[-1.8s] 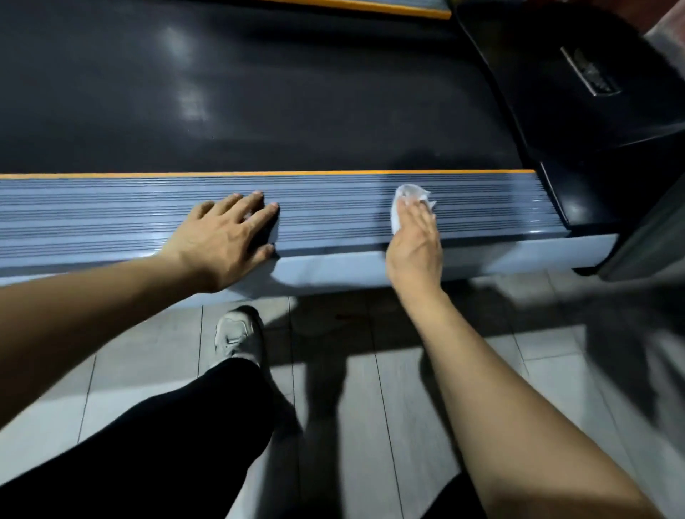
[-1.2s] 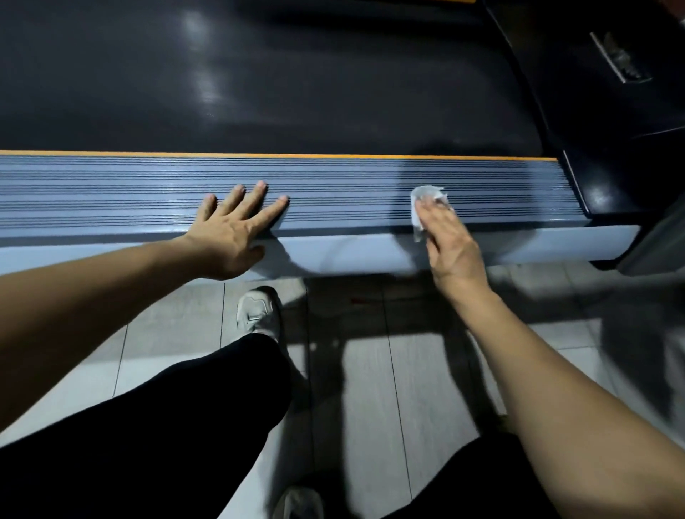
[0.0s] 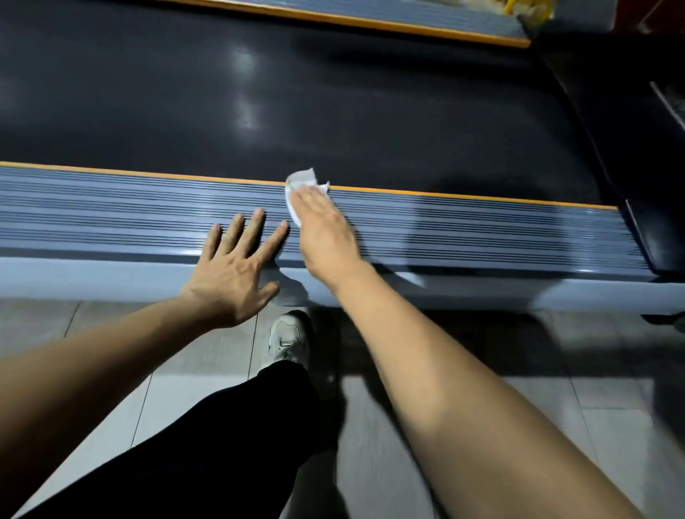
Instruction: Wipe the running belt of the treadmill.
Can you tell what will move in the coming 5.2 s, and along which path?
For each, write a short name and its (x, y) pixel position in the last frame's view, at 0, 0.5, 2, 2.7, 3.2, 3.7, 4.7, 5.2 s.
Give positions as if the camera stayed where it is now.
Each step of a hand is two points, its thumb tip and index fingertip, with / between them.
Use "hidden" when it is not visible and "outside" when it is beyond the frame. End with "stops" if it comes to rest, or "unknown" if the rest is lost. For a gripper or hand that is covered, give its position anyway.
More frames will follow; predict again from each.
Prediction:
white cleaning wipe: (305, 192) (328, 200) (336, 233) (392, 194) (280, 184) (202, 199) (319, 236) (259, 225)
left hand: (284, 273)/(283, 216) (284, 280)/(283, 215) (278, 287)/(280, 215) (215, 273)/(220, 220) (123, 280)/(136, 220) (123, 293)/(129, 223) (116, 293)/(132, 224) (87, 284)/(118, 227)
right hand: (317, 223)/(298, 184) (332, 225)/(327, 198) (358, 274)/(338, 241) (396, 226)/(387, 195) (287, 213)/(280, 185) (213, 232)/(198, 200) (312, 278)/(310, 242) (261, 258)/(257, 228)

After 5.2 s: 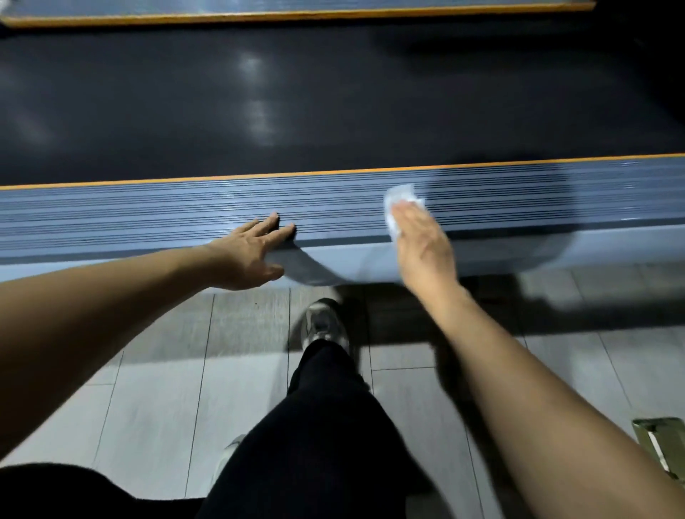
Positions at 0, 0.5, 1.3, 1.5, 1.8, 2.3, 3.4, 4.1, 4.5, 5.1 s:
white cleaning wipe: (402, 205) (302, 174) (241, 195) (338, 193) (246, 208) (358, 213) (307, 179) (220, 180) (121, 185) (163, 201)
left hand: (281, 268)/(293, 219) (236, 287)/(236, 226) (216, 282)/(213, 225) (211, 282)/(206, 222) (211, 281)/(207, 223) (195, 275)/(187, 220) (109, 256)/(107, 210) (85, 282)/(76, 227) (73, 293)/(59, 231) (71, 291)/(72, 234)
right hand: (406, 234)/(399, 208) (310, 205)/(296, 169) (259, 225)/(231, 188) (347, 217)/(338, 189) (259, 239)/(244, 207) (363, 250)/(353, 217) (312, 201)/(298, 183) (216, 197)/(217, 187) (108, 204)/(118, 192) (165, 230)/(162, 209)

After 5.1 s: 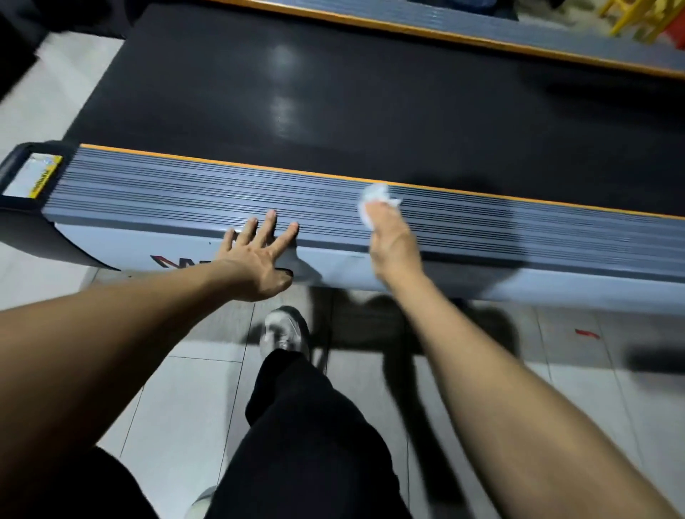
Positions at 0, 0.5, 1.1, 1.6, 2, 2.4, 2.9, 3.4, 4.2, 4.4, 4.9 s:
white cleaning wipe: (377, 202) (413, 226) (371, 222) (293, 212) (364, 187) (233, 171) (283, 172) (355, 192) (280, 211) (181, 201) (251, 206)
left hand: (291, 274)/(295, 220) (286, 276)/(296, 219) (233, 276)/(259, 222) (226, 276)/(241, 218) (212, 266)/(220, 209) (213, 268)/(218, 210) (209, 264)/(214, 209) (203, 263)/(215, 210) (143, 261)/(130, 200) (139, 259)/(120, 200) (123, 269)/(106, 207)
right hand: (378, 229)/(367, 208) (422, 262)/(410, 231) (386, 260)/(369, 226) (302, 252)/(286, 219) (369, 215)/(359, 191) (245, 200)/(224, 175) (292, 201)/(276, 185) (355, 223)/(350, 200) (302, 245)/(276, 215) (209, 235)/(170, 202) (258, 236)/(249, 209)

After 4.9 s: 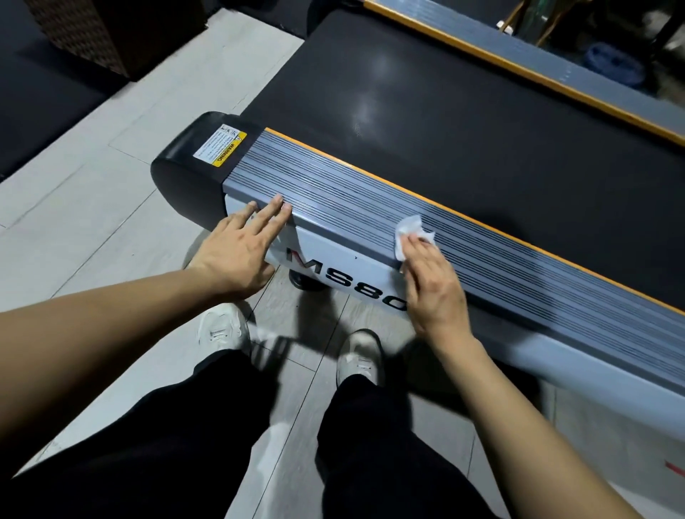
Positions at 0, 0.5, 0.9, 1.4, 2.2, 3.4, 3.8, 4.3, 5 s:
white cleaning wipe: (412, 235) (322, 163) (407, 185) (268, 127) (278, 162) (305, 196) (265, 187) (257, 136) (220, 153)
left hand: (276, 259)/(286, 197) (273, 259)/(286, 198) (267, 252)/(286, 194) (246, 238)/(252, 181) (230, 233)/(231, 178) (220, 238)/(216, 183) (194, 242)/(197, 196) (198, 166)/(207, 148) (225, 157)/(231, 151)
right hand: (410, 267)/(408, 238) (326, 195)/(316, 160) (403, 208)/(399, 181) (281, 157)/(263, 123) (289, 193)/(270, 156) (320, 236)/(302, 201) (299, 223)/(264, 193) (273, 156)/(254, 134) (263, 129)/(253, 127)

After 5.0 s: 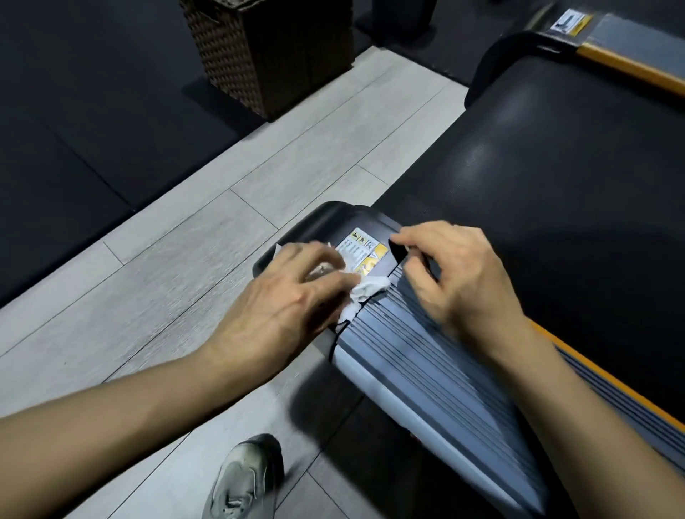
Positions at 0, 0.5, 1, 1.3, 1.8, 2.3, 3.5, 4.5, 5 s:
white cleaning wipe: (342, 284) (389, 231) (398, 217) (363, 200) (351, 259) (364, 213) (294, 214) (282, 251) (316, 207)
left hand: (349, 297)/(359, 278) (380, 237)/(385, 235) (391, 205)/(381, 201) (358, 195)/(355, 191) (357, 294)/(371, 265) (347, 217)/(358, 215) (289, 225)/(302, 227) (275, 266)/(285, 255) (293, 218)/(319, 206)
right hand: (414, 251)/(397, 242) (403, 275)/(386, 265) (394, 291)/(373, 281) (394, 288)/(369, 276) (414, 282)/(397, 282) (399, 287)/(372, 271) unknown

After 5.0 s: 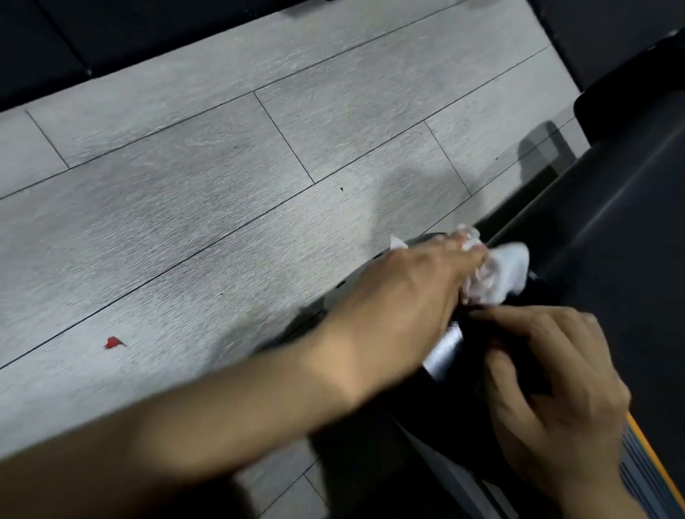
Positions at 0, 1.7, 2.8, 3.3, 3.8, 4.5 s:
white cleaning wipe: (490, 270) (346, 320) (522, 392) (545, 426) outside outside
left hand: (451, 274)/(481, 258) (362, 354)/(359, 330) (550, 453)/(533, 365) (523, 419)/(567, 411) outside outside
right hand: (503, 334)/(479, 315) (522, 365)/(486, 350) (634, 333)/(630, 316) (666, 348)/(671, 333) outside outside

